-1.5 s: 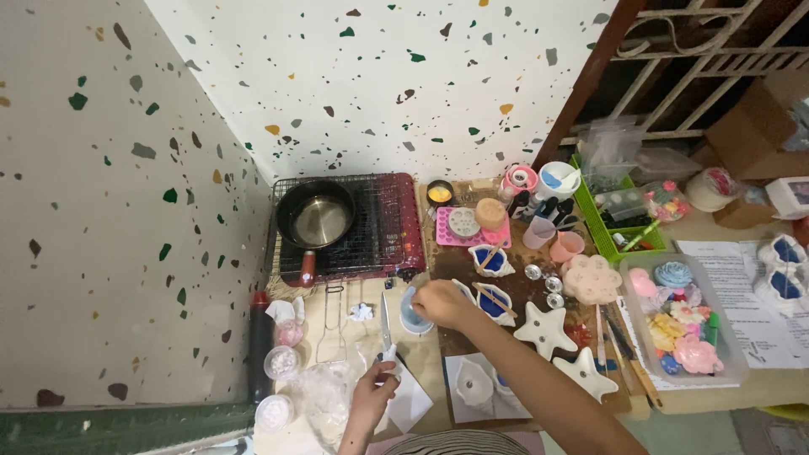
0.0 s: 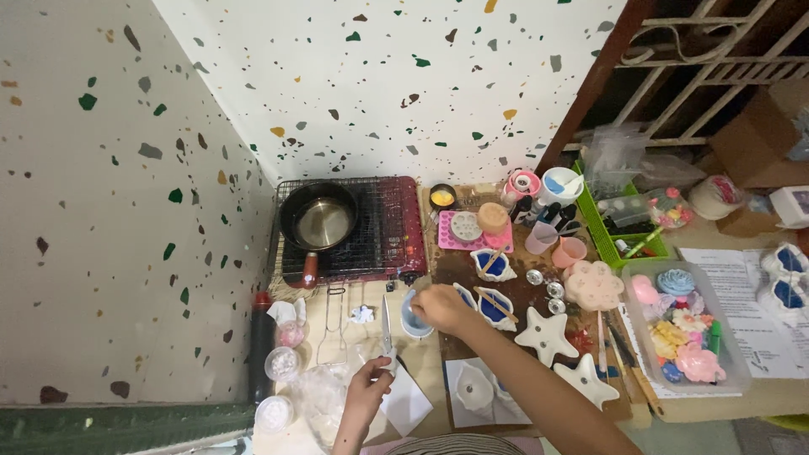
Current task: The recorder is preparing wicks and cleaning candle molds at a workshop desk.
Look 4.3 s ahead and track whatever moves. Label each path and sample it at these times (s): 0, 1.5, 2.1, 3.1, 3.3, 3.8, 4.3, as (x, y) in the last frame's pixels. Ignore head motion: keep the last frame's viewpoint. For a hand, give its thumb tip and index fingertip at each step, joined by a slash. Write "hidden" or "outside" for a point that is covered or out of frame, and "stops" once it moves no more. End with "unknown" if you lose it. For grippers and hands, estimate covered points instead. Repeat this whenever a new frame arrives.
left hand: (388, 377)/(389, 363) (390, 373)/(392, 361) (390, 375)/(392, 363) (387, 375)/(389, 362) (386, 374)/(388, 362) (375, 372)/(378, 360) (368, 371)/(372, 359)
right hand: (417, 311)/(421, 312) (417, 308)/(421, 309) (419, 311)/(421, 311) (420, 309)/(423, 310) (420, 307)/(423, 309) (428, 308)/(433, 309) (457, 314)/(453, 303)

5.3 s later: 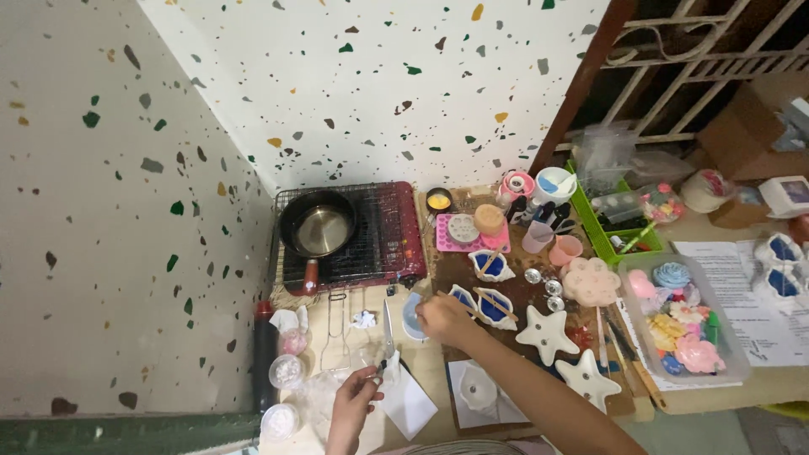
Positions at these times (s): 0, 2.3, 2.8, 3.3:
right hand: (422, 318)/(421, 316) outside unknown

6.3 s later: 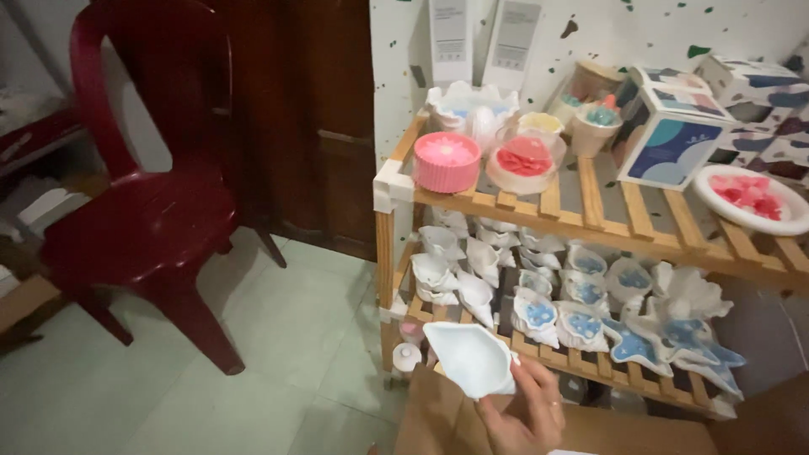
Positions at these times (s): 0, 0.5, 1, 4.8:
white conch shell candle mold: (471, 359) (462, 390) outside hidden
right hand: (478, 383)/(511, 359) (467, 419)/(510, 398) outside unknown

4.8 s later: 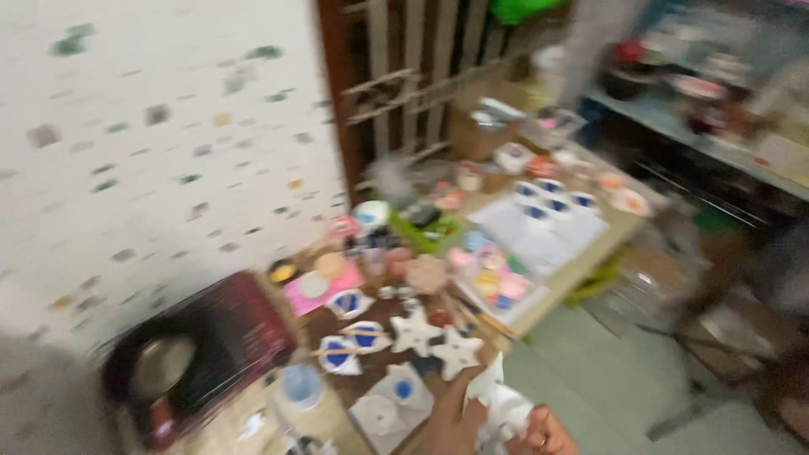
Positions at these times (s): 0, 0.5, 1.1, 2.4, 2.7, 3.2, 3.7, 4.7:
white conch shell candle mold: (488, 392) (665, 427) (690, 442) (804, 431) (770, 418) (789, 433) outside outside
crumpled white tissue: (511, 417) outside outside outside outside outside outside outside
left hand: (476, 397)/(482, 371) (653, 393)/(676, 442) (686, 403)/(705, 450) (803, 451)/(789, 401) (780, 440)/(759, 399) (770, 420)/(777, 393) outside outside
right hand: (516, 439)/(517, 416) outside outside outside outside outside outside outside

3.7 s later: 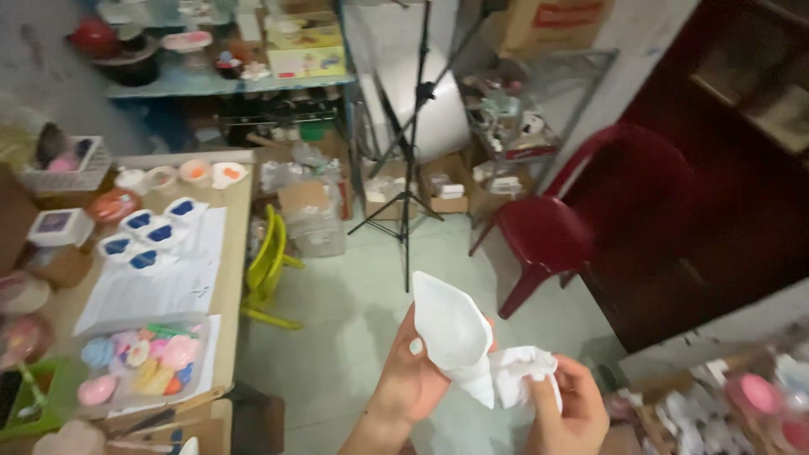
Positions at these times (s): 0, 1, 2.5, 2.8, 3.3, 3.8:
white conch shell candle mold: (451, 332) (515, 422) (626, 365) (671, 325) (752, 294) (766, 341)
crumpled white tissue: (523, 374) outside (616, 422) (646, 425) (779, 429) outside
left hand: (416, 341)/(456, 299) outside/(507, 395) (622, 345)/(637, 347) (635, 315)/(668, 333) (722, 262)/(765, 293) (734, 300)/(742, 341)
right hand: (534, 377)/(544, 358) outside/(544, 451) (621, 425)/(614, 414) (660, 413)/(659, 407) (776, 443)/outside outside

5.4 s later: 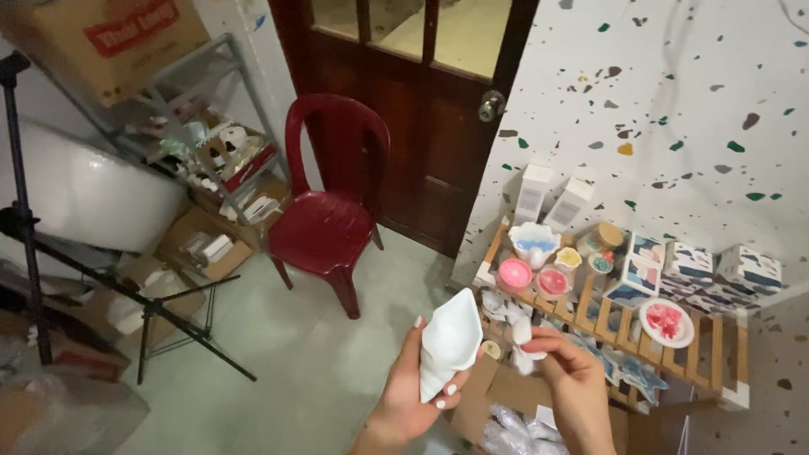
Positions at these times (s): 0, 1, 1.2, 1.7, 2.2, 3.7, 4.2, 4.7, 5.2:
white conch shell candle mold: (450, 341) (427, 452) (421, 444) outside outside outside (397, 425) (403, 409) (395, 405)
crumpled white tissue: (523, 343) outside (436, 450) (464, 454) outside (514, 414) (441, 433) outside outside
left hand: (418, 329)/(467, 340) (420, 438)/(430, 430) (417, 436)/(420, 425) outside outside (385, 433)/outside (372, 407)/(407, 411) (368, 411)/(405, 382) (358, 404)/(396, 376)
right hand: (539, 363)/(531, 355) outside outside outside/(465, 454) outside (530, 434)/(535, 404) (461, 445)/(462, 409) outside/(448, 454) outside/(437, 452)

